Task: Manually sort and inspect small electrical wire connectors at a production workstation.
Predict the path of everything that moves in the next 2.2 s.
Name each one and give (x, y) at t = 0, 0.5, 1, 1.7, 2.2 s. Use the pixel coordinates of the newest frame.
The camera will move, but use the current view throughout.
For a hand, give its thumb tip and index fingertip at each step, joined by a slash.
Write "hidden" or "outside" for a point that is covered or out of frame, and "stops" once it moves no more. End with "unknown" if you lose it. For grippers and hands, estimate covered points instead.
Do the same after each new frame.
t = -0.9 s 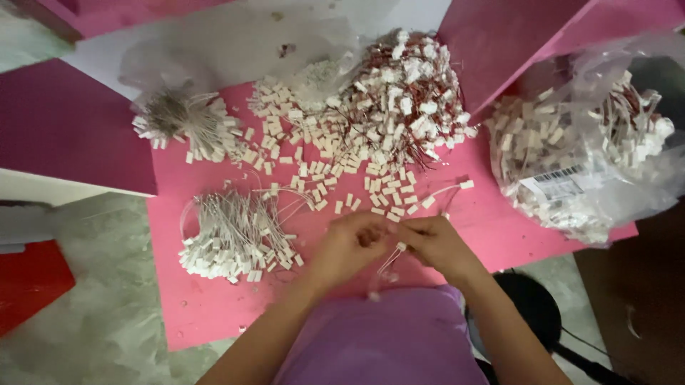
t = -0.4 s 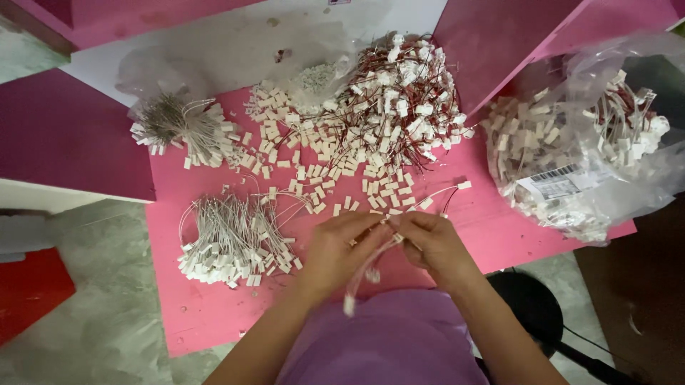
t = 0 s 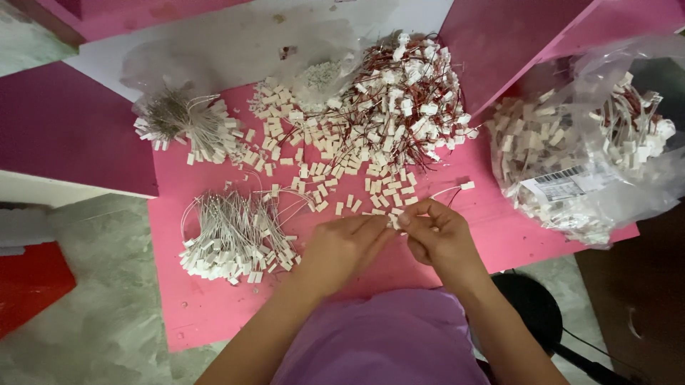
wire assembly with white connectors: (394, 225) (393, 243) (463, 216) (468, 212) (468, 212)
left hand: (388, 235)/(383, 224) (390, 254)/(394, 239) (325, 233)/(324, 225) (332, 220)/(329, 218) (348, 220)/(346, 221)
right hand: (405, 217)/(403, 222) (400, 228)/(400, 237) (483, 196)/(487, 196) (410, 198)/(406, 202) (402, 133)/(407, 132)

